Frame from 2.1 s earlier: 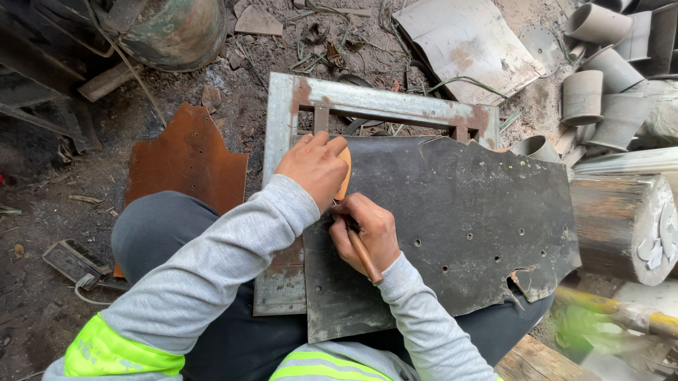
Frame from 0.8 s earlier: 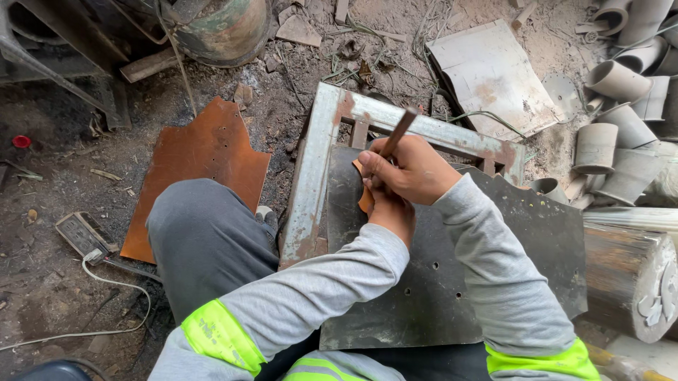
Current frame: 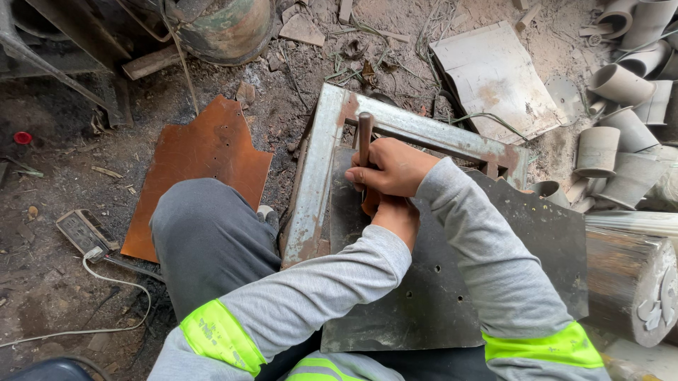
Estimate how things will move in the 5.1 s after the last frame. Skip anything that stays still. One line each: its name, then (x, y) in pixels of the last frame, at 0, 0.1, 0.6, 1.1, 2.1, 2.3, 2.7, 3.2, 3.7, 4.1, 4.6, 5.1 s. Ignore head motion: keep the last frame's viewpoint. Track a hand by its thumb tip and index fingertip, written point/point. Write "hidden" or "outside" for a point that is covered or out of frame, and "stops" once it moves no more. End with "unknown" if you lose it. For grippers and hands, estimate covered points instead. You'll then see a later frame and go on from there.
curved orange template piece: (369, 196) (368, 199) (371, 188) (375, 198) (377, 193) (379, 177) (364, 172) (364, 180) (366, 183) (368, 185) (365, 170) (365, 164)
wooden-handled scribing awl: (364, 146) (358, 148) (422, 133) (400, 232) (399, 231) (399, 231) (486, 169) (399, 147) (387, 144) (376, 141) (422, 135) (398, 118)
left hand: (397, 225)/(395, 216) (398, 225)/(397, 218) (398, 215)/(391, 195) (362, 196)/(366, 188) (364, 202)/(364, 195) (367, 204)/(367, 195) (392, 209)/(381, 191) (394, 215)/(388, 192) (400, 219)/(397, 205) (392, 219)/(390, 208) (395, 204)/(382, 186) (391, 201)/(380, 179)
right hand: (346, 177)/(363, 183) (346, 180)/(362, 182) (385, 146)/(383, 156) (375, 224)/(383, 205) (371, 225)/(383, 211) (372, 223)/(384, 206) (453, 156)/(455, 148) (375, 157)/(380, 158) (362, 165)/(371, 169) (354, 157)/(369, 152) (394, 139)/(398, 137) (382, 114)/(383, 127)

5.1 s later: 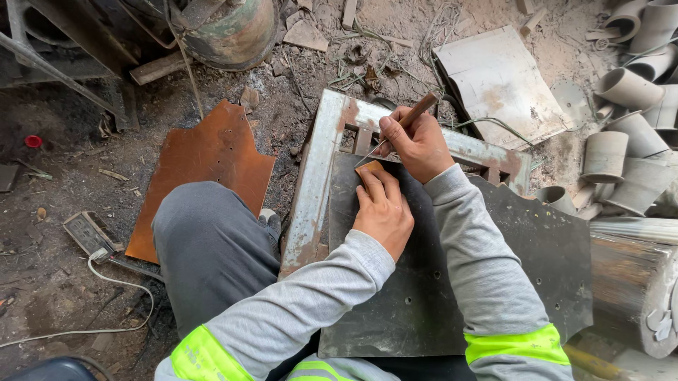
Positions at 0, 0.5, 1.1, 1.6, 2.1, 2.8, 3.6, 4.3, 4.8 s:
curved orange template piece: (368, 170) (366, 170) (367, 190) (363, 294) (390, 266) (403, 203) stops
wooden-handled scribing awl: (400, 125) (398, 126) (525, 219) (492, 301) (492, 308) (416, 226) stops
left hand: (393, 208)/(383, 185) (390, 207)/(381, 184) (364, 222)/(368, 214) (340, 324)/(349, 306) (362, 259)/(379, 248) (371, 165)/(387, 164) (371, 171)/(392, 170) (367, 164)/(384, 165) (364, 167)/(389, 166)
right hand: (384, 121)/(385, 134) (375, 125)/(382, 139) (511, 203)/(499, 207) (483, 294)/(481, 279) (485, 297)/(471, 284) (399, 234)/(404, 212) (393, 234)/(403, 214) stops

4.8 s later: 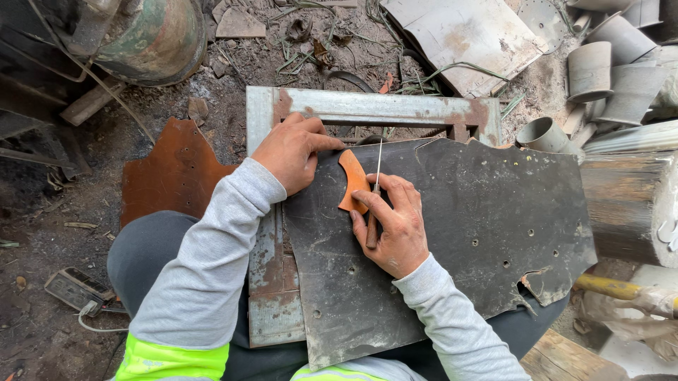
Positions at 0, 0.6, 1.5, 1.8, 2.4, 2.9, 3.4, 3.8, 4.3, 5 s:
wooden-handled scribing awl: (375, 203) (375, 202) (375, 201) (375, 201) (374, 199) (374, 199) (374, 199) (373, 199) (373, 198) (406, 162)
left hand: (313, 153)/(339, 145) (312, 155)/(340, 151) (311, 157)/(341, 149) (311, 157)/(342, 149) (312, 160)/(340, 150) (312, 161)/(340, 149) (311, 163)/(339, 150) (312, 164)/(339, 150) (346, 205)/(350, 176) (350, 207)/(349, 181)

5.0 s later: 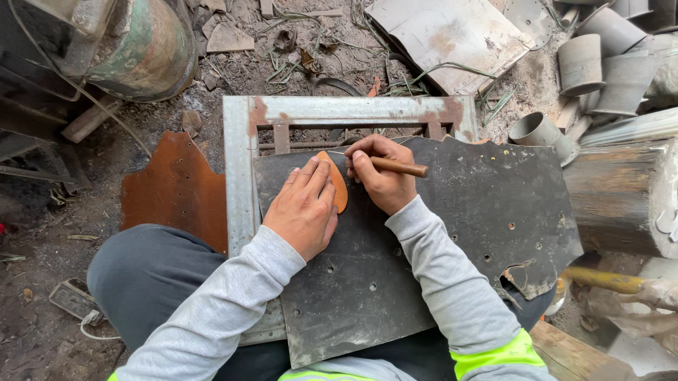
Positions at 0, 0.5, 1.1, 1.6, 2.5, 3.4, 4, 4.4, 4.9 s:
curved orange template piece: (336, 182) (335, 181) (334, 182) (335, 181) (338, 190) (338, 191) (320, 155) stops
wooden-handled scribing awl: (381, 163) (372, 167) (372, 187) (383, 239) (363, 242) (378, 242) (330, 109) (329, 107) (336, 104)
left hand: (329, 210)/(327, 184) (331, 211)/(327, 187) (333, 210)/(327, 184) (334, 210)/(328, 185) (316, 189)/(318, 184) (318, 199)/(321, 192) (349, 199)/(341, 182) (349, 199)/(342, 181) (348, 196)/(340, 176)
right hand: (355, 150)/(347, 151) (348, 155)/(340, 155) (354, 172)/(347, 175) (366, 219)/(356, 220) (341, 224)/(333, 222) (362, 224)/(354, 227) (317, 137)/(318, 136) (313, 133)/(318, 130) (321, 126)/(325, 124)

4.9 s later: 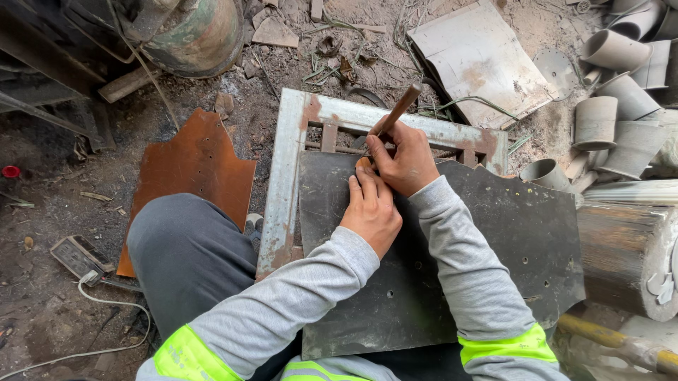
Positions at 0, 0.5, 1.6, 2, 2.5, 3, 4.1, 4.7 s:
curved orange template piece: (363, 164) (360, 166) (359, 192) (361, 194) (362, 183) (357, 241) (397, 196) (391, 191)
wooden-handled scribing awl: (390, 121) (436, 124) (368, 142) (364, 140) (420, 131) (471, 245) (420, 224) (417, 222)
left hand: (381, 210)/(376, 188) (382, 206)/(373, 183) (394, 217)/(393, 202) (394, 219)/(391, 202) (392, 206)/(382, 187) (346, 277)/(350, 259) (360, 163)/(377, 157) (354, 169)/(383, 159)
right hand: (371, 139)/(374, 137) (406, 136)/(407, 135) (354, 167)/(360, 163) (356, 161)/(359, 155) (395, 142)/(396, 138) (470, 239)/(458, 231) (393, 232)/(404, 211) (394, 225)/(398, 206)

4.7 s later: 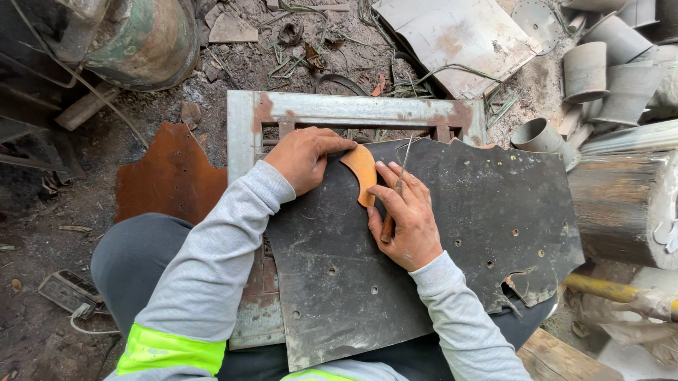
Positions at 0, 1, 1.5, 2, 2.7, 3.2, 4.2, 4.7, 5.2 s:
wooden-handled scribing awl: (393, 202) (394, 199) (394, 199) (396, 199) (395, 199) (396, 199) (395, 199) (394, 201) (406, 188)
left hand: (323, 157)/(351, 142) (325, 155)/(354, 141) (326, 154)/(354, 140) (326, 156)/(354, 142) (328, 156)/(354, 143) (328, 156)/(354, 144) (327, 155)/(354, 143) (336, 168)/(354, 146) (362, 196)/(362, 172)
right hand: (371, 209)/(372, 188) (365, 208)/(368, 196) (365, 208)/(367, 196) (367, 209)/(369, 197) (368, 210)/(369, 198) (369, 210)/(370, 198) (366, 210)/(369, 198) (369, 210)/(370, 196) (388, 195)/(396, 167)

